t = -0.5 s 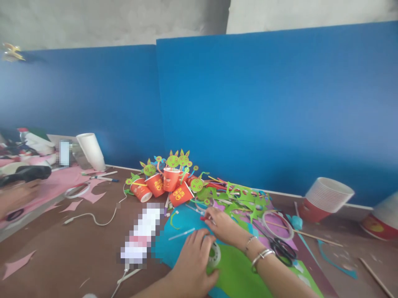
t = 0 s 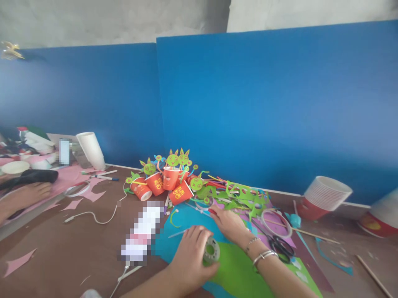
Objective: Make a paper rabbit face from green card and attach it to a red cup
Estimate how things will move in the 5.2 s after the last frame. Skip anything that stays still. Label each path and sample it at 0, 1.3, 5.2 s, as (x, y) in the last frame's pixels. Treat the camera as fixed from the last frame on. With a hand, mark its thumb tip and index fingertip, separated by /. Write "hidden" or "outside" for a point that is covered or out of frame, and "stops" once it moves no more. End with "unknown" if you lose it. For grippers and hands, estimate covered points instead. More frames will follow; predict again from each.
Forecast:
white marker with red end: (215, 213) (246, 237) (221, 226)
left hand: (215, 264)/(214, 239) (209, 262)/(212, 233) (213, 274)/(220, 254)
right hand: (212, 213)/(211, 210) (228, 229)/(233, 230) (211, 224)/(220, 230)

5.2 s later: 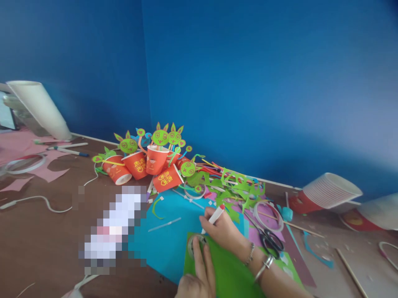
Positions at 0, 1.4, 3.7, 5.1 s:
small clear tape roll: (197, 246) (198, 246) (196, 256) (198, 258)
white marker with red end: (213, 220) (237, 268) (172, 288) (182, 295)
left hand: (198, 271)/(207, 249) (191, 273)/(206, 247) (202, 264)/(210, 244) (203, 267)/(204, 242)
right hand: (202, 217)/(211, 225) (224, 259)/(213, 241) (184, 278)/(177, 260) outside/(180, 278)

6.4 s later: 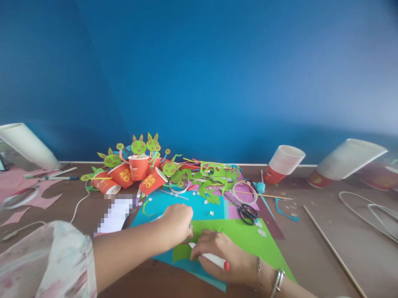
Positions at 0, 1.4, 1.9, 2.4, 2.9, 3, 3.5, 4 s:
small clear tape roll: (186, 232) (186, 230) (200, 237) (199, 250) (194, 238) (195, 237) (193, 234) (191, 232)
white marker with red end: (210, 257) hidden hidden (245, 225) (219, 217) (214, 229) (208, 233) (208, 230)
large green card sheet: (231, 248) (231, 248) (231, 248) (219, 252) stops
left hand: (185, 235)/(185, 227) (192, 236)/(183, 222) (196, 250)/(201, 224) (194, 260)/(202, 233) (189, 248)/(190, 220) (190, 248)/(191, 219) (186, 249)/(188, 215) (185, 242)/(185, 211)

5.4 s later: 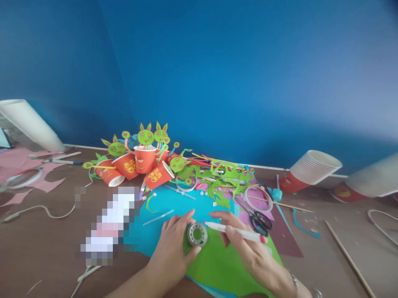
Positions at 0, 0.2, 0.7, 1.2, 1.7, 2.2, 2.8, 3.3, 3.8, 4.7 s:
small clear tape roll: (198, 234) (197, 234) (196, 234) (195, 234) (195, 234) (196, 234) (197, 234) (205, 238) (210, 235) (210, 235)
white marker with red end: (236, 232) (221, 237) (213, 249) (206, 261) (199, 219) (210, 234) (225, 223) (235, 220) (235, 221) (244, 223)
left hand: (192, 246)/(195, 213) (195, 245)/(196, 214) (194, 244)/(196, 213) (192, 245)/(197, 213) (193, 246)/(195, 212) (192, 244)/(195, 211) (193, 244)/(194, 211) (198, 248)/(198, 211) (202, 244)/(203, 210) (204, 245)/(204, 212)
right hand: (225, 227)/(212, 221) (212, 235)/(209, 238) (207, 243)/(202, 245) (207, 246)/(200, 250) (199, 225)/(200, 231) (205, 234)/(203, 240) (214, 220)/(215, 228) (233, 213)/(229, 219) (231, 216)/(229, 221) (238, 219)/(234, 225)

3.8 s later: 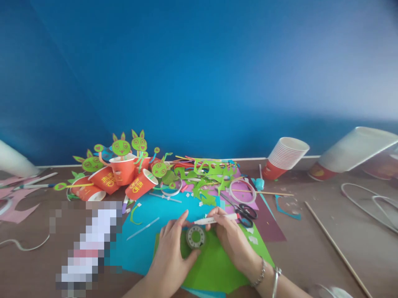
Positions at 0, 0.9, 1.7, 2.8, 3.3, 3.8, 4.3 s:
small clear tape roll: (196, 237) (196, 237) (194, 237) (195, 238) (196, 238) (178, 220) (177, 263)
white marker with red end: (216, 219) (223, 220) (209, 266) (208, 227) (218, 231) (224, 219) (225, 222)
left hand: (190, 246)/(187, 212) (192, 247)/(189, 215) (194, 247)/(192, 214) (193, 247)/(190, 213) (194, 246)/(189, 213) (177, 223)/(160, 201) (172, 273)/(172, 232)
right hand: (212, 214)/(211, 220) (218, 216)/(215, 223) (204, 249)/(202, 259) (203, 231)/(201, 238) (209, 228)/(209, 235) (226, 211)/(225, 217) (222, 215)/(216, 219)

